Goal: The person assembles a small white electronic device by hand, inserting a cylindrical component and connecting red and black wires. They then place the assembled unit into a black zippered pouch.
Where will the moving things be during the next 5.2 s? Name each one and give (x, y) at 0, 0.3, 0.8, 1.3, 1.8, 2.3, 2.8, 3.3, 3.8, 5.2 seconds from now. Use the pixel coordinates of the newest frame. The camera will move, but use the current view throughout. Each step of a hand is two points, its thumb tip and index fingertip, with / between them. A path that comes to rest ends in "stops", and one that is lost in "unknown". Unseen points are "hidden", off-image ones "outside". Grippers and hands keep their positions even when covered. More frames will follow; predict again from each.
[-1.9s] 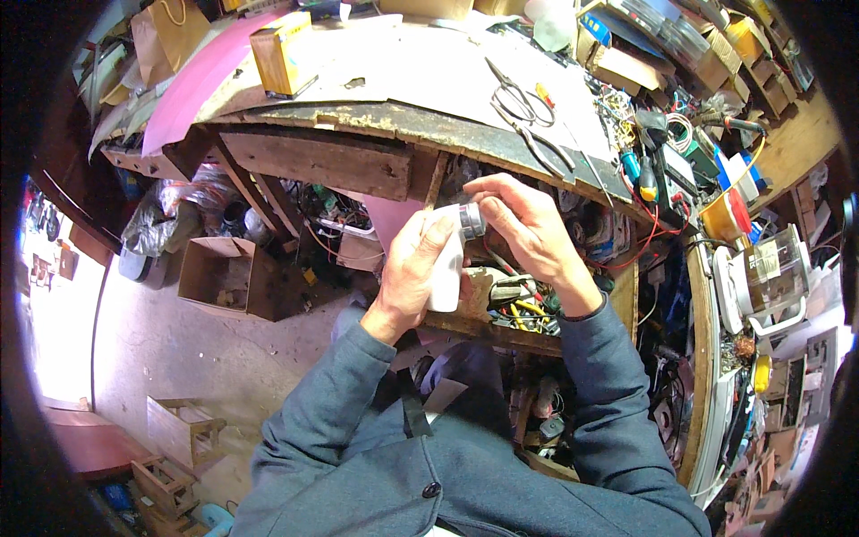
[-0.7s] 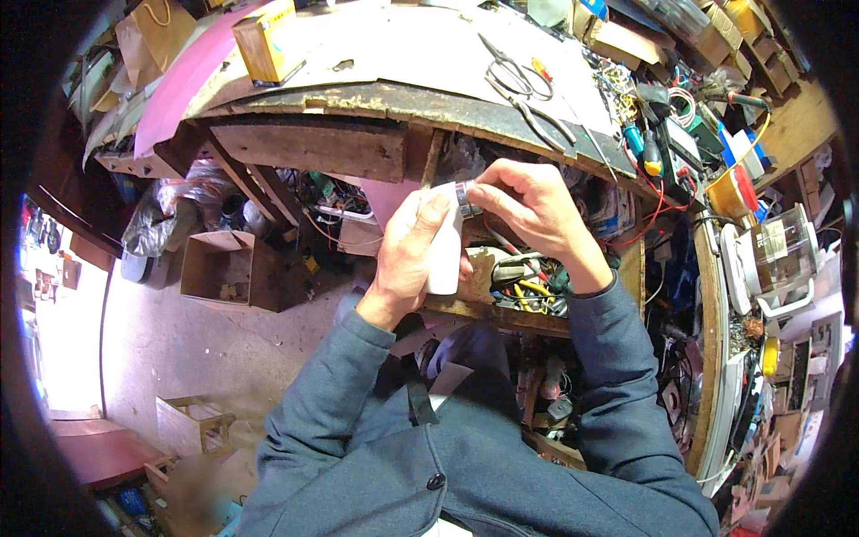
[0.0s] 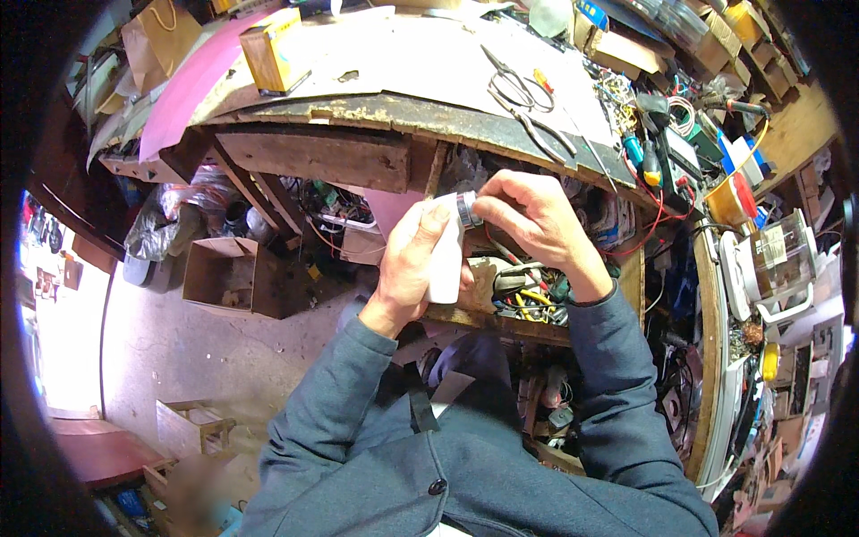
white electric shaver: (447, 247) (453, 246) (444, 249) (452, 247) (459, 245) (419, 256) (391, 295) (358, 320) (372, 328) (453, 274)
black zippered pouch: (652, 110) (652, 110) (652, 110) (656, 96) (660, 85) (499, 194) (446, 252) (424, 282) (390, 279) (423, 247)
left hand: (434, 206)/(459, 212) (437, 206)/(458, 208) (431, 209)/(450, 208) (442, 210)/(451, 209) (454, 208)/(458, 212) (393, 226)/(419, 197) (388, 259)/(406, 238) (355, 288)/(374, 272) (372, 303)/(377, 288) (418, 256)/(417, 245)
right hand: (477, 222)/(478, 197) (480, 214)/(483, 198) (462, 221)/(467, 193) (618, 99)/(634, 84) (683, 96)/(678, 93) (545, 238)/(546, 214) (464, 283)/(475, 260) (459, 277)/(468, 289) (414, 298)/(432, 298) (444, 267)/(473, 216)

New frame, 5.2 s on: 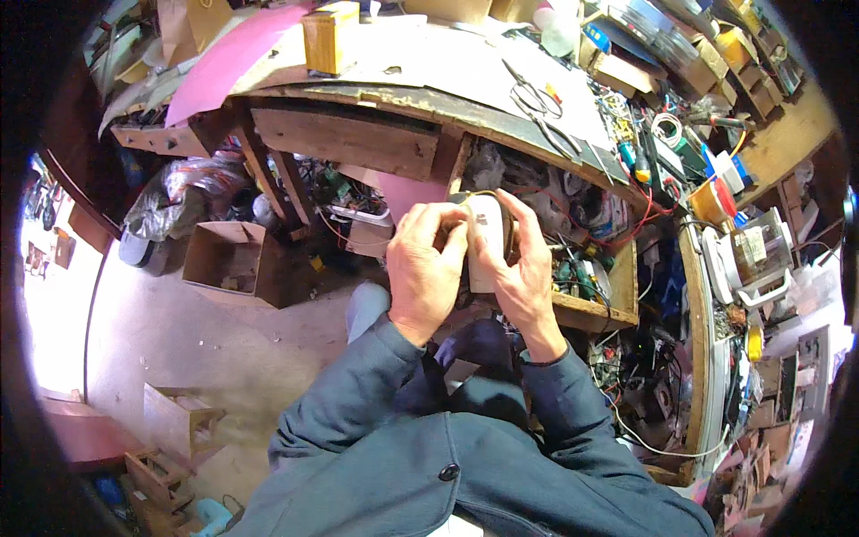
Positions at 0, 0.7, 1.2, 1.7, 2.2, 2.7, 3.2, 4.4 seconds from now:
white electric shaver: (486, 242) (507, 226) (495, 232) (486, 230) (477, 223) (454, 233) (422, 213) (433, 251)
black zippered pouch: (463, 215) (477, 218) (463, 228) (458, 232) (452, 231) (428, 235) (413, 232) (418, 256)
left hand: (456, 225)/(456, 214) (471, 258)/(454, 274) (471, 273)/(458, 280) (475, 283)/(466, 289) (465, 259)/(461, 267) (434, 237)/(430, 215) (383, 224)/(399, 206) (402, 241)/(407, 220)
right hand: (480, 234)/(503, 194) (505, 222)/(524, 183) (495, 222)/(505, 187) (480, 229)/(495, 191) (479, 237)/(482, 193) (455, 289)/(458, 209) (481, 268)/(476, 242) (470, 271)/(476, 264)

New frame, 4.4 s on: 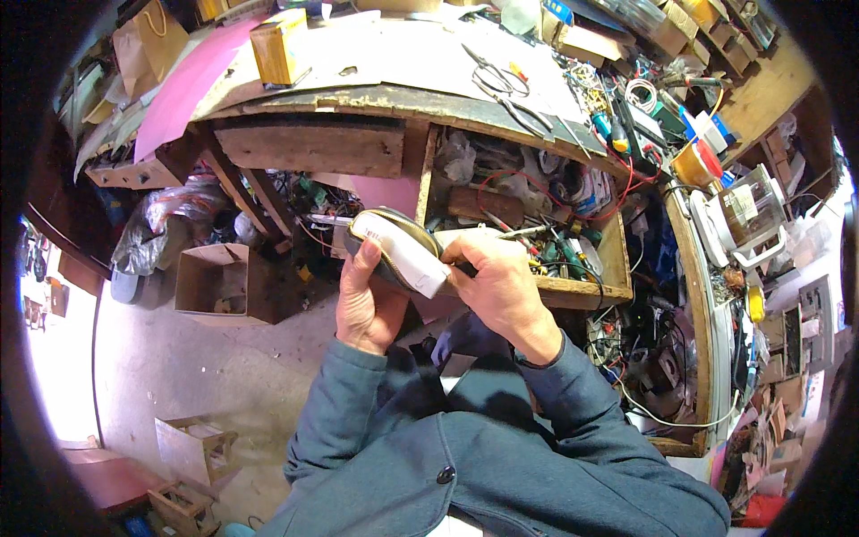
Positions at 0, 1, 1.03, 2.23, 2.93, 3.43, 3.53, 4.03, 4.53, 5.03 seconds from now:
white electric shaver: (404, 251) (411, 224) (410, 223) (408, 227) (402, 233) hidden hidden hidden hidden hidden
black zippered pouch: (389, 258) (396, 243) (395, 243) (393, 246) (394, 255) (401, 253) (399, 254) (394, 260) (398, 274) (412, 290)
left hand: (369, 246)/(375, 222) (387, 242)/(387, 209) (387, 241)/(388, 210) (371, 232)/(395, 209) (363, 248)/(384, 215) (380, 248)/(401, 220) (377, 248)/(406, 219) (388, 257)/(385, 221) (436, 288)/(421, 255) (446, 313)/(430, 275)
right hand: (445, 266)/(451, 258) (451, 262)/(445, 220) (451, 263)/(444, 221) (459, 273)/(464, 263) (454, 281)/(467, 271) (451, 270)/(459, 247) (448, 277)/(455, 256) (446, 281)/(452, 271) (435, 275)/(427, 256) (434, 280)/(431, 269)

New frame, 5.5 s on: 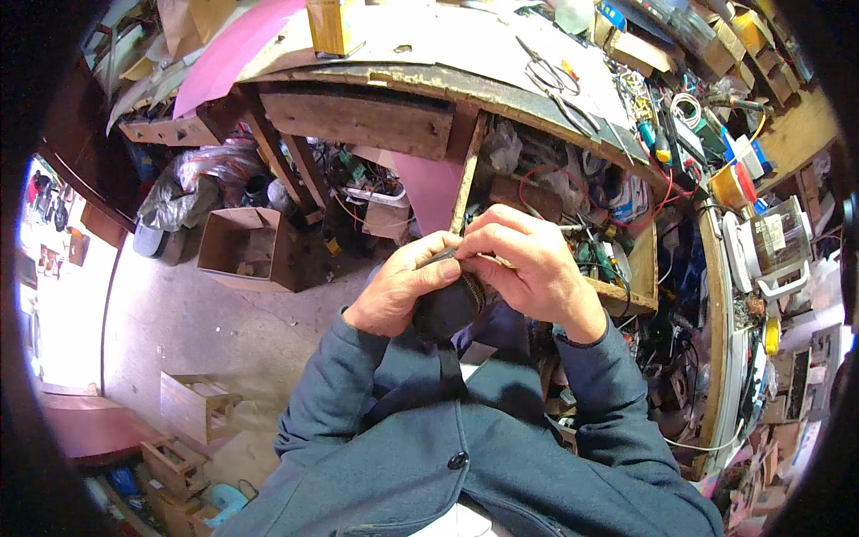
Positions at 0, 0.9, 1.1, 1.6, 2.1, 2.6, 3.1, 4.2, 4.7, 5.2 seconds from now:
black zippered pouch: (447, 295) (418, 267) (423, 265) (418, 252) (441, 242) (424, 233) (404, 227) (539, 235) (561, 405) (625, 403)
left hand: (456, 260)/(474, 253) (397, 206)/(423, 221) (391, 197)/(421, 214) (373, 183)/(421, 204) (431, 219)/(442, 209) (416, 207)/(430, 203) (402, 197)/(415, 198) (495, 208)/(498, 178) (519, 279)/(526, 262) (518, 277)/(526, 259)
right hand: (470, 265)/(468, 254) (460, 258)/(457, 248) (459, 260)/(458, 253) (455, 259)/(455, 251) (477, 220)/(479, 214) (458, 241)/(461, 234) (442, 262)/(449, 255) (582, 263)/(542, 226) (582, 410)/(572, 403) (632, 407)/(636, 410)

